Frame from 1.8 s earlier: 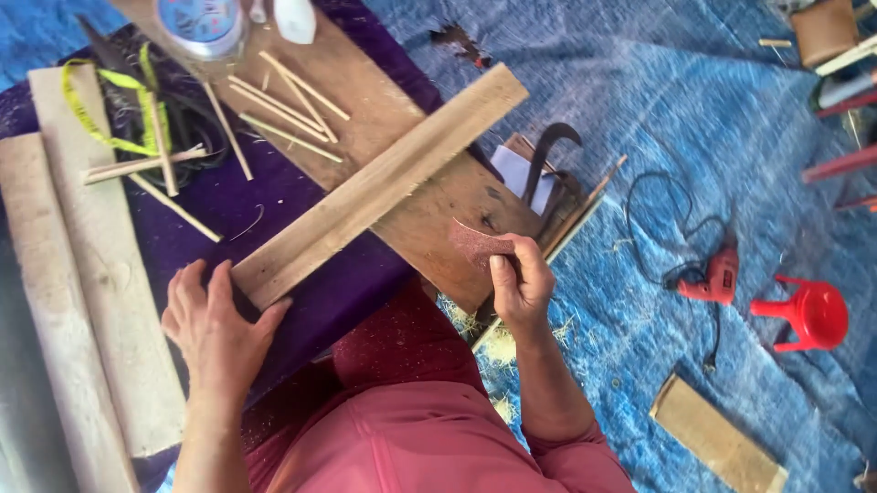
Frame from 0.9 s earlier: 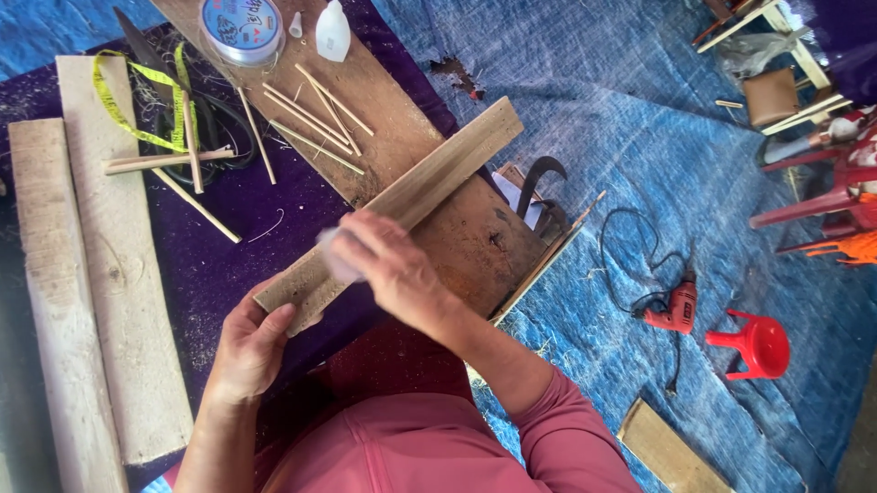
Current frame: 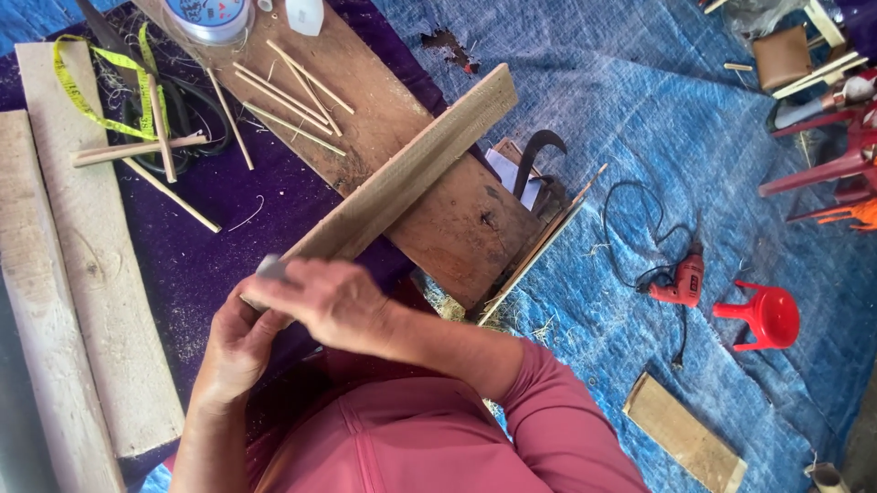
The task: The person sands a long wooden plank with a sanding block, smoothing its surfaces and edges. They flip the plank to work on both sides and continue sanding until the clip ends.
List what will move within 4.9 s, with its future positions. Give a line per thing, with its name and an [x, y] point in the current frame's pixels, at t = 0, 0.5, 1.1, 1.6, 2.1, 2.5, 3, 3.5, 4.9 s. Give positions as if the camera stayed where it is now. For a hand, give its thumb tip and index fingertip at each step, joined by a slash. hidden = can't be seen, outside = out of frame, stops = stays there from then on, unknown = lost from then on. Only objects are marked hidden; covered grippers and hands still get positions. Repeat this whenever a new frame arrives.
long wooden plank with bamboo crosspieces: [386, 186] [380, 190] [374, 199] [377, 191] [377, 194] [384, 186] [389, 181] [389, 199] [386, 197]
piece of sandpaper: [271, 268] [334, 208] [408, 130] [426, 104] [429, 110] [382, 169] [372, 167] [514, 70] [530, 82]
right hand: [285, 282]/[260, 272] [338, 226]/[317, 226] [414, 131]/[403, 130] [415, 117]/[412, 145] [421, 125]/[413, 111] [394, 177]/[375, 159] [385, 188]/[363, 172] [518, 95]/[508, 71] [517, 107]/[531, 79]

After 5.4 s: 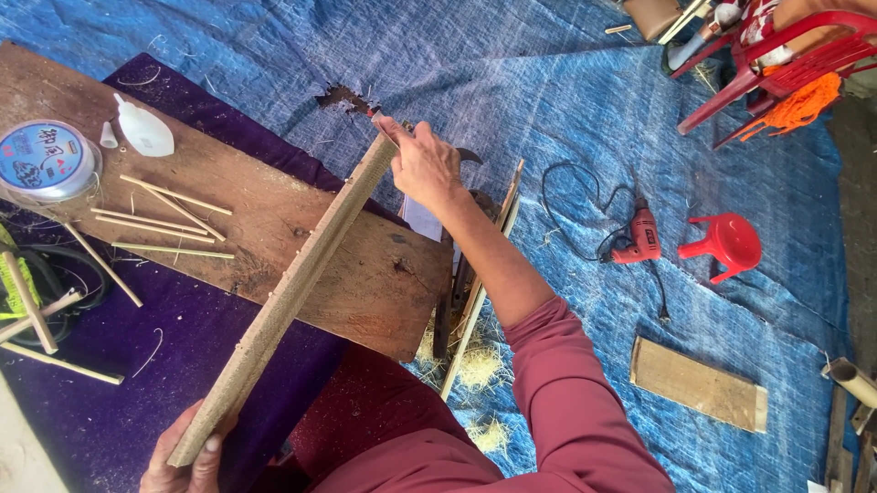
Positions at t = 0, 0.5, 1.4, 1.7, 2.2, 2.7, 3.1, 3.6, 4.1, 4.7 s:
piece of sandpaper: [382, 126] [365, 169] [347, 183] [352, 182] [349, 195] [294, 313] [292, 322] [274, 328] [290, 325] [249, 387]
right hand: [401, 153]/[379, 115] [393, 163]/[359, 137] [373, 206]/[347, 177] [373, 218]/[341, 188] [368, 227]/[339, 196] [334, 301]/[287, 288] [318, 309]/[285, 294] [302, 345]/[269, 328] [315, 348]/[274, 328] [275, 407]/[226, 397]

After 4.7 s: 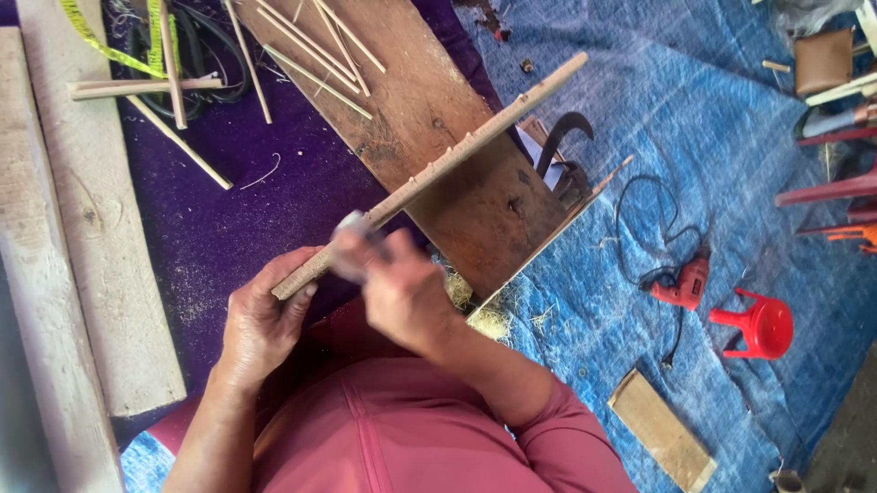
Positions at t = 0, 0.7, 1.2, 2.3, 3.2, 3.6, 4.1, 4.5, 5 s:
long wooden plank with bamboo crosspieces: [432, 174] [417, 168] [354, 164] [381, 201] [364, 207] [372, 203] [371, 206] stops
piece of sandpaper: [352, 244] [375, 217] [525, 193] [291, 265] [509, 81] [548, 65] [493, 107] [434, 159] [427, 160]
left hand: [312, 285]/[312, 251] [281, 282]/[294, 237] [157, 307]/[174, 290] [213, 296]/[240, 259] [215, 295]/[239, 258] [218, 298]/[237, 258] [224, 307]/[240, 261] [244, 313]/[254, 254] [246, 312]/[253, 258]
right hand: [364, 274]/[335, 243] [387, 254]/[364, 224] [507, 213]/[510, 188] [322, 273]/[291, 258] [520, 104]/[526, 97] [561, 89]/[550, 86] [509, 131]/[504, 106] [452, 162]/[441, 147] [431, 160]/[422, 161]

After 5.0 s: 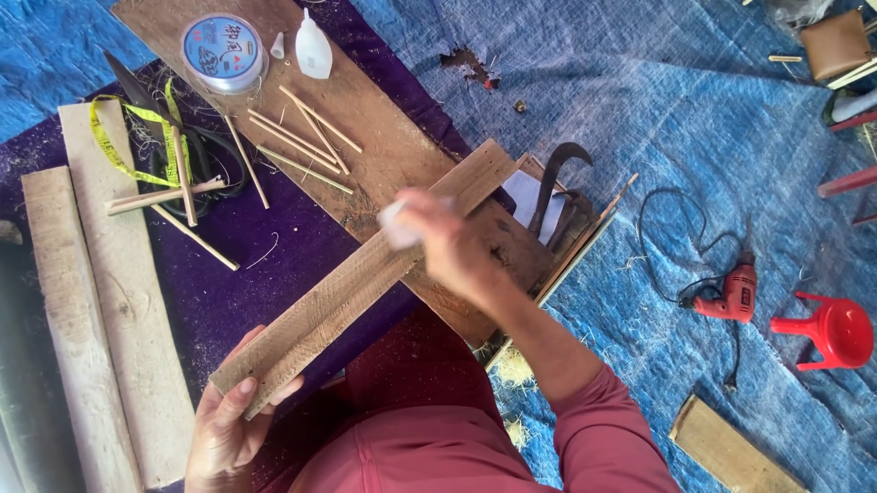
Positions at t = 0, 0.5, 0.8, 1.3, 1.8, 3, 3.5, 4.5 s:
long wooden plank with bamboo crosspieces: [367, 271] [368, 268] [365, 270] [367, 271] [367, 277] [369, 271] [367, 259] [401, 240]
piece of sandpaper: [400, 223] [447, 174] [366, 269] [299, 333] [334, 276] [324, 309] [276, 363] [568, 245]
left hand: [252, 382]/[261, 330] [255, 381]/[264, 331] [255, 381]/[267, 328] [245, 379]/[265, 327] [218, 374]/[267, 323] [204, 374]/[262, 334] [203, 363]/[254, 331] [298, 380]/[290, 348]
right hand: [405, 222]/[394, 225] [459, 185]/[444, 171] [395, 263]/[369, 271] [322, 329]/[290, 344] [347, 288]/[322, 291] [325, 320]/[311, 336] [270, 382]/[273, 380] [570, 251]/[568, 226]

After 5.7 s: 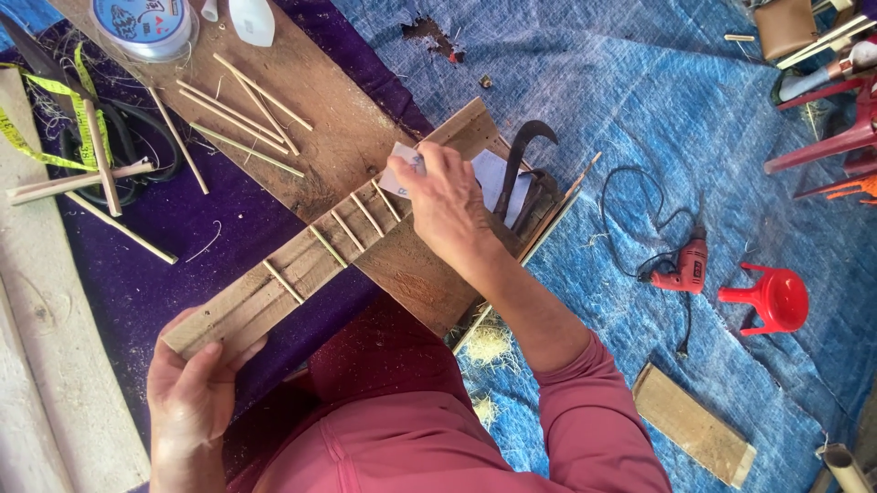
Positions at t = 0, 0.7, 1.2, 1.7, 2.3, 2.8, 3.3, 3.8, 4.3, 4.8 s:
long wooden plank with bamboo crosspieces: [336, 236] [322, 247] [282, 281] [283, 275] [287, 264] [296, 259] [301, 255] [343, 229] [357, 231] [358, 231]
piece of sandpaper: [400, 170] [389, 187] [412, 172] [412, 171] [404, 166] [449, 120] [422, 146] [484, 183] [312, 252] [316, 260]
left hand: [214, 346]/[199, 314] [192, 348]/[168, 321] [143, 376]/[120, 358] [146, 374]/[125, 357] [157, 377]/[138, 357] [168, 366]/[142, 347] [180, 363]/[155, 346] [223, 351]/[221, 314] [247, 355]/[239, 318] [249, 348]/[239, 317]
right hand: [423, 187]/[398, 160] [411, 211]/[389, 192] [438, 192]/[415, 172] [428, 177]/[414, 177] [418, 177]/[402, 170] [457, 150]/[429, 132] [439, 162]/[412, 146] [473, 191]/[474, 162] [344, 272]/[313, 259] [342, 286]/[308, 275]

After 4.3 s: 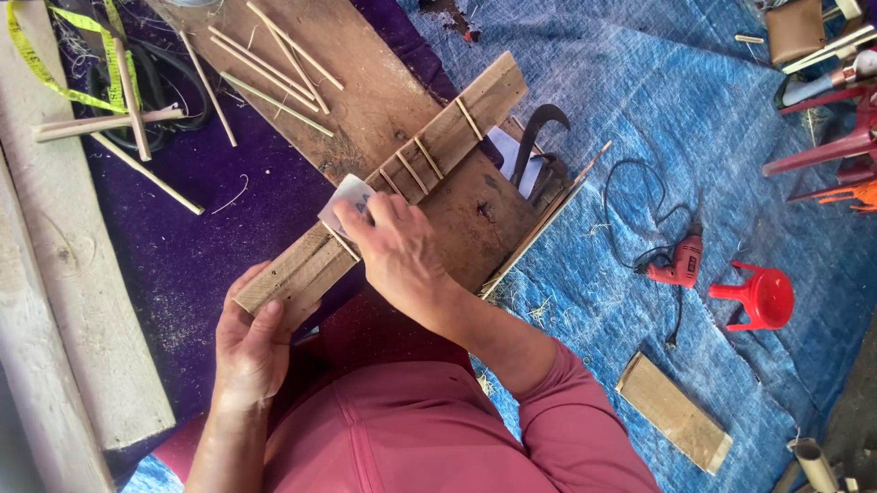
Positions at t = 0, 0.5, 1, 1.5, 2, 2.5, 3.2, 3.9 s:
long wooden plank with bamboo crosspieces: [386, 189] [387, 189] [385, 189] [385, 182] [387, 173] [396, 146] [424, 118] [424, 185]
piece of sandpaper: [345, 204] [348, 213] [299, 241] [266, 292] [274, 297] [283, 279] [380, 298] [473, 263]
left hand: [274, 303]/[265, 268] [275, 298]/[264, 267] [278, 303]/[260, 259] [213, 290]/[254, 256] [218, 287]/[249, 254] [213, 285]/[248, 256] [339, 237]/[293, 198] [318, 280]/[296, 242]
right hand: [374, 227]/[347, 211] [370, 242]/[340, 226] [321, 267]/[289, 254] [270, 314]/[255, 287] [288, 319]/[259, 301] [303, 300]/[270, 281] [393, 320]/[368, 292] [473, 288]/[487, 254]

